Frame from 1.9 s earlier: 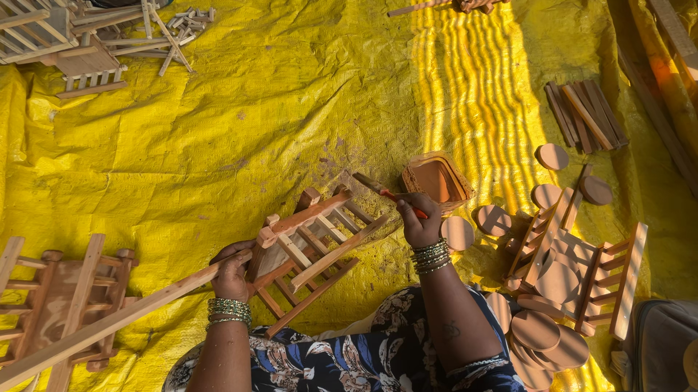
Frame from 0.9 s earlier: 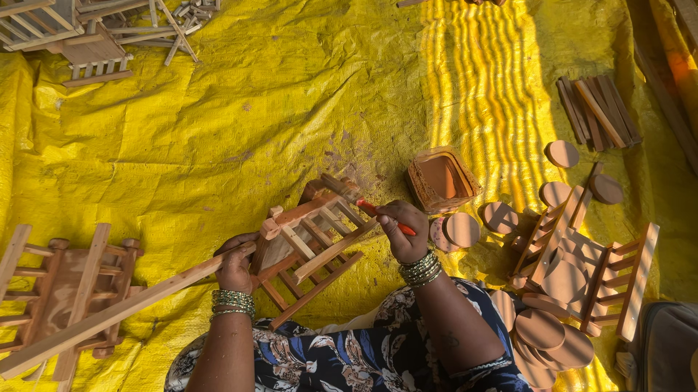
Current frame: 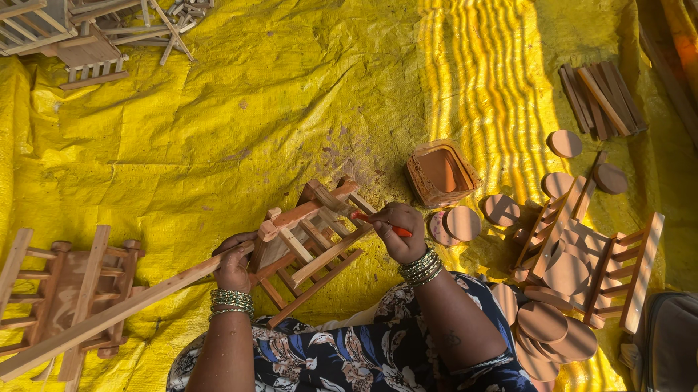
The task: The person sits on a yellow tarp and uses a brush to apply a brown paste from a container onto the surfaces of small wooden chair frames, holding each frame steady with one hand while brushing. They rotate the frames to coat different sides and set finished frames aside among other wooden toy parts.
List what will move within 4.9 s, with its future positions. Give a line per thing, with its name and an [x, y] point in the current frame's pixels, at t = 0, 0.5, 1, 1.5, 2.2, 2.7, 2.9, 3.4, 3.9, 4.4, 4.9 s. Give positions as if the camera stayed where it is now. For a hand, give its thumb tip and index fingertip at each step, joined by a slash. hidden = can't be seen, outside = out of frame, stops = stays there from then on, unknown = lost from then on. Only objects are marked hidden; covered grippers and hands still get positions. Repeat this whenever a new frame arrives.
wooden toy cart frame with long pole: [302, 241] [306, 239] [308, 239] [309, 238] [317, 236] [320, 229] [320, 224] stops
red-handled paintbrush: [362, 216] [397, 191] [380, 198] [363, 216] [340, 242] [340, 221] [356, 209] [350, 202] [342, 215] [353, 212] [357, 225]
left hand: [239, 249]/[251, 236] [241, 248]/[253, 235] [246, 246]/[257, 236] [248, 243]/[260, 231] [261, 235]/[271, 230] [275, 223]/[285, 216] [275, 219]/[287, 211] [278, 215]/[287, 207] [280, 217]/[289, 211] stops
right hand: [377, 223]/[374, 221] [406, 191]/[403, 190] [394, 197]/[391, 197] [378, 221]/[375, 220] [360, 249]/[357, 243] [363, 228]/[358, 222] [372, 215]/[370, 213] [368, 204]/[365, 201] [358, 221]/[355, 215] [359, 223]/[356, 216] [375, 232]/[371, 228]

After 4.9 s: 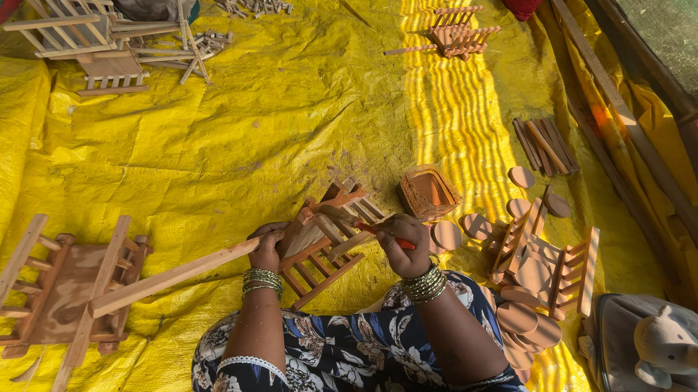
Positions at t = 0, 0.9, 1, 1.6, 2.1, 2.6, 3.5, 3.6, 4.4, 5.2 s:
wooden toy cart frame with long pole: [320, 235] [316, 239] [316, 238] [318, 236] [317, 222] [313, 217] [328, 216] [330, 218] [339, 220] [343, 219]
red-handled paintbrush: [363, 226] [351, 224] [365, 217] [337, 249] [322, 233] [312, 224] [329, 212] [348, 219] [343, 223] [341, 227]
left hand: [275, 233]/[284, 226] [269, 238]/[279, 231] [269, 237]/[279, 229] [274, 231]/[281, 228] [280, 219]/[285, 219] [287, 217]/[292, 214] [318, 219]/[313, 206] [320, 220]/[312, 208] [341, 229]/[329, 207] [343, 236]/[334, 213]
right hand: [379, 232]/[376, 230] [369, 227]/[364, 226] [379, 219]/[373, 216] [346, 263]/[343, 257] [328, 256]/[325, 240] [318, 244]/[315, 229] [344, 244]/[337, 226] [358, 250]/[352, 233] [356, 250]/[345, 234] [341, 249]/[338, 231]

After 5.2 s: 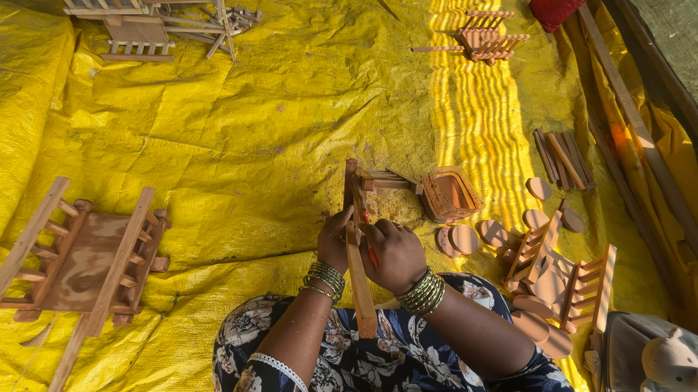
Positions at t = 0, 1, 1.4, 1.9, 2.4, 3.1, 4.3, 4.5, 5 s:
wooden toy cart frame with long pole: [359, 212] [356, 216] [354, 217] [354, 217] [354, 217] [363, 220] [359, 220] [354, 218] [334, 212]
red-handled paintbrush: [364, 221] [395, 215] [377, 224] [380, 227] [380, 228] [381, 181] [392, 185] [407, 188] [367, 204]
left hand: [357, 229]/[351, 206] [350, 231]/[346, 209] [349, 229]/[343, 209] [349, 229]/[342, 209] [348, 228]/[339, 206] [363, 227]/[358, 204] [358, 231]/[348, 209] [349, 228]/[341, 209] [330, 218]/[323, 199]
right hand: [362, 243]/[361, 224] [405, 245]/[399, 224] [389, 253]/[381, 235] [388, 254]/[384, 235] [385, 257]/[380, 239] [377, 189]/[376, 186] [396, 196]/[393, 194] [408, 212]/[406, 208] [374, 232]/[371, 216]

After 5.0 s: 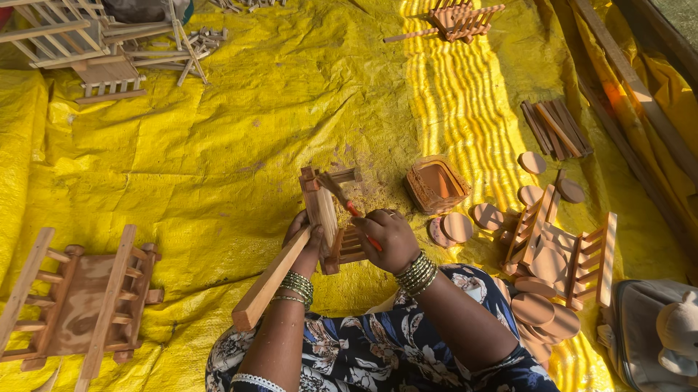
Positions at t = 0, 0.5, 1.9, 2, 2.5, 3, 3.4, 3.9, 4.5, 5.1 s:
wooden toy cart frame with long pole: [326, 218] [327, 220] [290, 205] [288, 207] [292, 212] [290, 225] [285, 234] [293, 234] [288, 233] [301, 227]
red-handled paintbrush: [350, 208] [366, 208] [583, 302] [601, 321] [514, 263] [456, 199] [455, 199] [446, 197] [456, 209] [484, 217]
left hand: [322, 224]/[314, 207] [327, 228]/[313, 207] [299, 206]/[281, 213] [292, 206]/[281, 220] [296, 212]/[287, 223] [295, 227]/[261, 231] [254, 246]/[252, 238] [243, 232]/[255, 222] [231, 233]/[250, 222] [251, 224]/[266, 215]
right hand: [361, 234]/[356, 219] [370, 232]/[368, 220] [612, 322]/[603, 313] [631, 338]/[621, 336] [538, 279]/[529, 273] [463, 205]/[463, 203] [464, 186]/[457, 191] [448, 193]/[451, 197] [478, 205]/[467, 209] [509, 218]/[496, 216]

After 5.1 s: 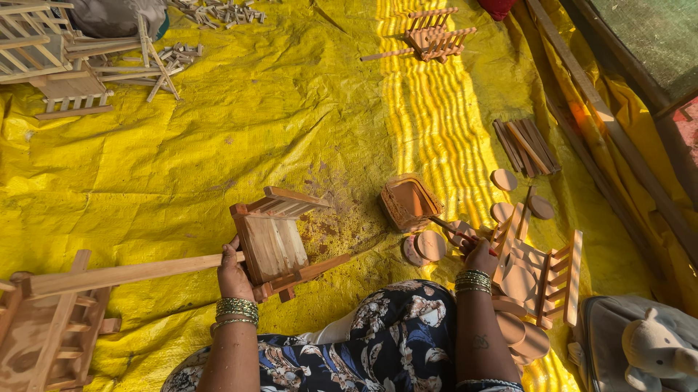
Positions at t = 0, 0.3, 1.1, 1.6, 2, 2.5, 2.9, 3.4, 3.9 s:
wooden toy cart frame with long pole: [275, 246] [276, 246] [282, 252] [268, 258] [264, 258] [270, 254] [274, 253] [278, 252] [285, 252]
red-handled paintbrush: [460, 233] [452, 219] [364, 216] [362, 214] [399, 192] [329, 214] [351, 210] [342, 208] [333, 226]
left hand: [222, 244]/[239, 233] [223, 244]/[241, 234] [227, 246]/[247, 237] [204, 258]/[228, 248] [197, 260]/[221, 251] [205, 255]/[229, 244] [213, 255]/[234, 244] [222, 253]/[242, 243] [233, 253]/[253, 241]
right hand: [484, 234]/[472, 232] [466, 219]/[460, 217] [391, 214]/[382, 214] [383, 211]/[373, 212] [407, 206]/[401, 202] [352, 228]/[339, 225] [365, 222]/[355, 220] [353, 233]/[347, 228] [345, 255]/[338, 245]

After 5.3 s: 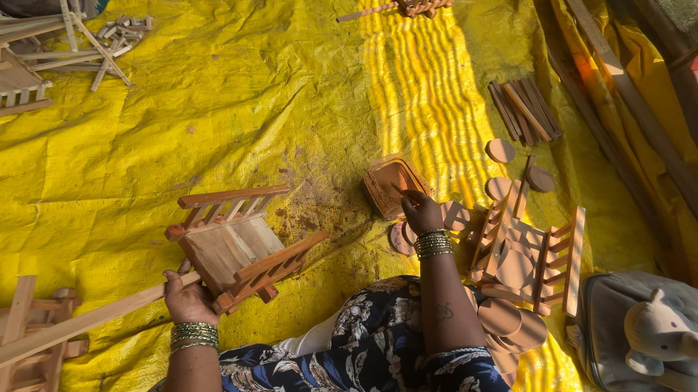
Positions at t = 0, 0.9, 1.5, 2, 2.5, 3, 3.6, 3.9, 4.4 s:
wooden toy cart frame with long pole: [234, 248] [240, 243] [254, 237] [253, 237] [255, 230] [258, 224] [255, 218] [253, 220] [248, 229]
small stack of wooden discs: [405, 236] [405, 239] [408, 239] [410, 244] [451, 242] hidden hidden hidden hidden
left hand: [164, 273]/[189, 259] [172, 267]/[194, 252] [198, 252]/[214, 238] [207, 247]/[214, 236] [220, 235]/[220, 227] [234, 228]/[225, 220] [244, 229]/[240, 225] [240, 234]/[232, 230] [236, 245]/[213, 247]
right hand: [402, 199]/[406, 192] [394, 240]/[401, 231] [410, 256]/[399, 229] [407, 249]/[401, 229] [437, 245]/[466, 207] [482, 349]/[490, 306] [479, 346]/[507, 302] [486, 322]/[536, 287] [377, 236]/[408, 197]

